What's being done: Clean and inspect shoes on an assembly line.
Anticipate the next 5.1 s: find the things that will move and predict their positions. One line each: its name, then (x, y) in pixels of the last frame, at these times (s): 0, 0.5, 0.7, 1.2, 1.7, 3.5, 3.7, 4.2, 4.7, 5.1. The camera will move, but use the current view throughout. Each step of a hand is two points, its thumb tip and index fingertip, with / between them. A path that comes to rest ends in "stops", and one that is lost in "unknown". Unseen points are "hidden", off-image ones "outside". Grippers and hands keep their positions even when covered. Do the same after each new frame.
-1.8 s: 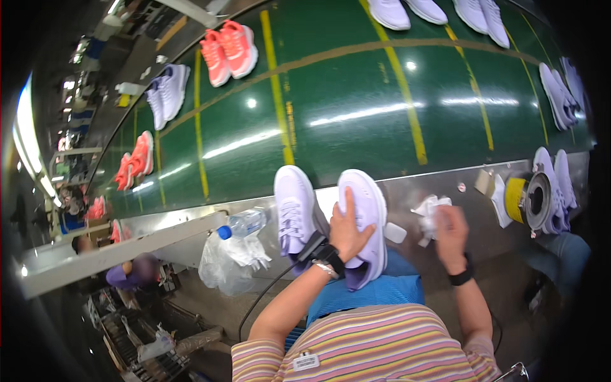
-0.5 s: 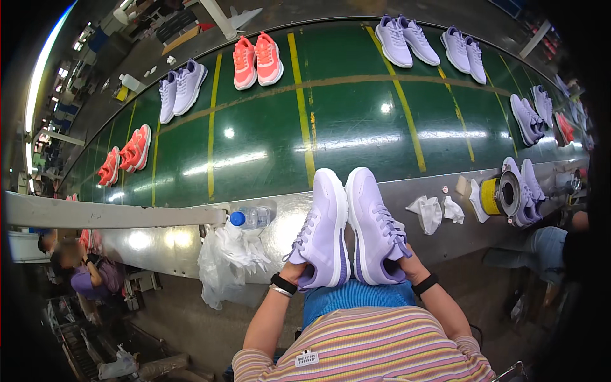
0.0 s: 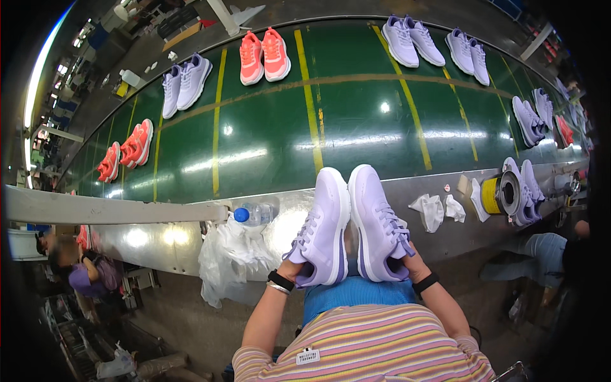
lavender sneaker: (323, 230) (323, 229) (320, 230) (320, 227) (313, 224) (299, 238) (304, 232) (310, 235) stops
lavender sneaker: (376, 224) (373, 223) (375, 221) (374, 221) (372, 220) (358, 224) stops
small white wiping cloth: (454, 209) (454, 209) (454, 209) (454, 209) (454, 209) (454, 209) (450, 207) (317, 221) (302, 208) (326, 277)
left hand: (308, 241)/(316, 233) (311, 255)/(317, 247) (308, 255)/(315, 247) (311, 257)/(312, 239) (303, 255)/(295, 229) (277, 241)/(283, 241) (281, 237)/(286, 240) (293, 240)/(290, 223) (297, 240)/(296, 223) (296, 238)/(298, 222)
right hand: (394, 240)/(386, 233) (389, 240)/(383, 229) (388, 240)/(381, 229) (387, 242)/(379, 231) (388, 242)/(388, 221) (455, 225)/(457, 218) (451, 213)/(453, 204) (325, 229)/(322, 222) (313, 218)/(310, 215) (308, 287)/(303, 285)

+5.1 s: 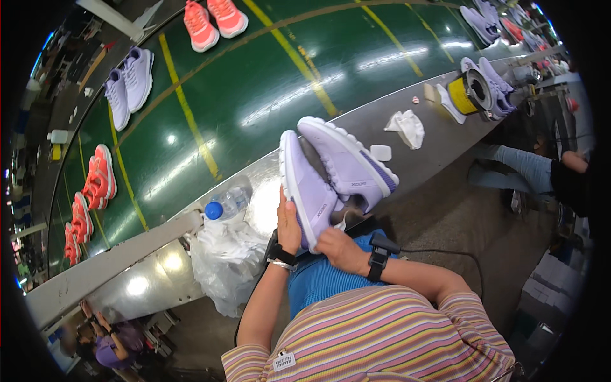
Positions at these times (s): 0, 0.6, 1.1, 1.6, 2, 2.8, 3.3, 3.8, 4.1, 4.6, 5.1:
lavender sneaker: (305, 191) (297, 193) (282, 182) (280, 166) (287, 154) (273, 161) (287, 151) (303, 134) (291, 140) (294, 140) (290, 147)
lavender sneaker: (347, 164) (347, 164) (351, 147) (341, 144) (347, 147) (347, 157) (355, 209) stops
small white wiping cloth: (339, 227) (427, 120) (435, 130) (435, 130) (435, 130) (435, 130) (414, 123) (373, 178) (372, 181) (334, 191) (327, 205)
left hand: (289, 203)/(283, 187) (279, 204)/(273, 191) (256, 185)/(271, 179) (254, 169)/(275, 160) (259, 162)/(280, 151) (245, 163)/(263, 150) (260, 149)/(271, 140) (274, 134)/(285, 123) (259, 145)/(275, 128) (297, 162)/(273, 138) (299, 184)/(273, 158)
right hand: (324, 247)/(318, 247) (415, 131)/(416, 115) (368, 147)/(360, 128) (348, 137)/(341, 143) (363, 128)/(344, 138) (351, 167)/(350, 148) (415, 124)/(417, 121) (360, 173)/(367, 161) (354, 185)/(362, 178) (338, 193)/(342, 183) (340, 202)/(335, 197)

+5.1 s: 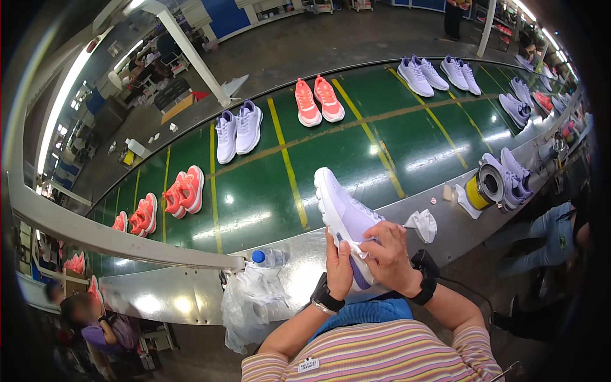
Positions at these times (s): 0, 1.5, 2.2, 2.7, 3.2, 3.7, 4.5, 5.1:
lavender sneaker: (344, 218) (322, 261) (316, 246) (411, 133) (454, 127) stops
lavender sneaker: (378, 266) (378, 266) (348, 237) (426, 124) (469, 126) stops
lavender sneaker: (502, 180) (502, 180) (502, 180) (502, 180) (502, 180) (527, 140) (349, 247) (353, 255)
lavender sneaker: (516, 171) (516, 171) (516, 171) (516, 171) (516, 171) (536, 142) (375, 233) (388, 240)
small white wiping cloth: (359, 248) (447, 215) (466, 213) stops
left hand: (344, 242)/(331, 224) (304, 276)/(314, 269) (305, 264)/(310, 259) (329, 273)/(325, 265) (381, 234)/(375, 233) (383, 237)/(376, 232) (360, 271)/(338, 258) (354, 272)/(347, 262)
right hand: (368, 254)/(365, 249) (442, 215)/(446, 203) (332, 287)/(334, 267) (415, 160)/(411, 146) (511, 198)/(519, 189) (529, 171)/(532, 171) (380, 272)/(379, 264) (402, 247)/(395, 236)

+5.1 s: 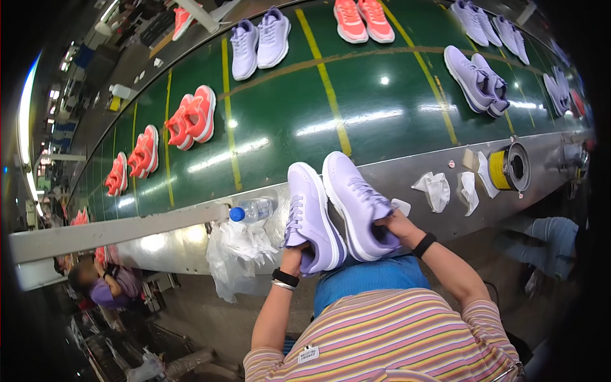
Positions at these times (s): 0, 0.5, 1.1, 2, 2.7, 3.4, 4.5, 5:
lavender sneaker: (311, 220) (319, 219) (314, 224) (305, 236) (298, 235) (310, 225) (302, 233) (302, 233)
lavender sneaker: (359, 206) (368, 209) (370, 215) (371, 221) (362, 221) (345, 215) (369, 212) (362, 213)
small white wiping cloth: (468, 192) (468, 192) (468, 192) (468, 192) (468, 192) (468, 192) (458, 187) (371, 203)
left hand: (310, 241)/(306, 226) (310, 243)/(310, 229) (297, 237)/(302, 223) (291, 257)/(288, 235) (293, 263)/(274, 238) (323, 264)/(294, 236) (363, 213)/(326, 192) (359, 223)/(327, 196)
right hand: (373, 222)/(368, 204) (385, 224)/(378, 220) (388, 220)/(380, 211) (388, 241)/(387, 206) (387, 243)/(385, 213) (361, 253)/(363, 216) (460, 187)/(463, 179) (374, 196)/(373, 193)

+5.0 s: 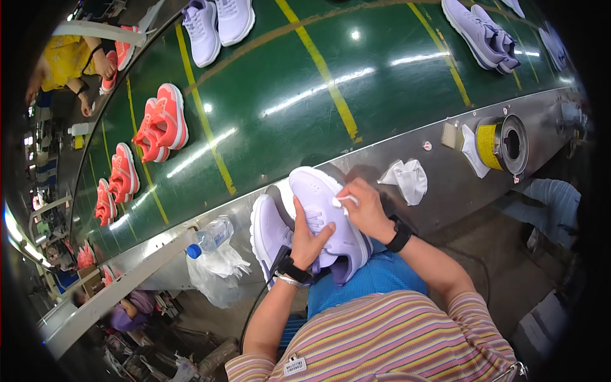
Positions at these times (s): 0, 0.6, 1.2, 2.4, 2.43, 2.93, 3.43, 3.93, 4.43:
lavender sneaker: (330, 222) (330, 220) (330, 222) (333, 209) (333, 209) (333, 209) (333, 209) (333, 209) (330, 221)
small white wiping cloth: (344, 201) (335, 182) (341, 196) (241, 243) (240, 242) (242, 242) (282, 231) (354, 185) (342, 187)
clear plastic bottle with blue cap: (211, 236) (211, 236) (211, 236) (209, 226) (208, 227) (189, 229) (201, 227) (206, 238) (206, 238)
left hand: (332, 227)/(295, 200) (333, 227)/(296, 198) (332, 228)/(295, 200) (228, 227)/(200, 215) (227, 228)/(199, 214) (207, 229)/(210, 214) (209, 230)/(183, 223) (249, 268)/(210, 259) (331, 226)/(285, 200)
right hand: (344, 198)/(342, 195) (335, 185)/(336, 183) (339, 193)/(341, 192) (239, 222)/(238, 213) (236, 220)/(236, 212) (233, 220)/(232, 213) (271, 214)/(269, 207) (347, 185)/(348, 181) (333, 189)/(335, 183)

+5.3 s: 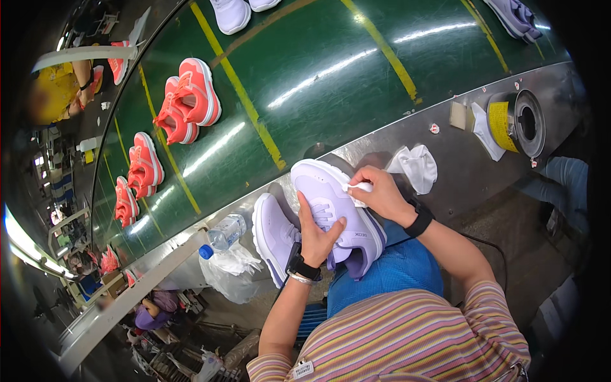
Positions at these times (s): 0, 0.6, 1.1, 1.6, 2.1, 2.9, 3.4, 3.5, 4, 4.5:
lavender sneaker: (338, 216) (335, 218) (334, 218) (332, 219) (328, 219) (324, 222) stops
small white wiping cloth: (359, 191) (344, 171) (353, 189) (344, 178) (354, 195) (349, 190) (354, 199) (345, 202) (326, 185) (381, 232)
right hand: (351, 191)/(355, 185) (335, 173)/(337, 167) (344, 188)/(346, 183) (334, 179)/(337, 176) (342, 191)/(345, 189) (336, 189)/(340, 187) (349, 196)/(347, 191) (345, 198)/(339, 196) (334, 181)/(328, 183) (376, 233)/(373, 229)

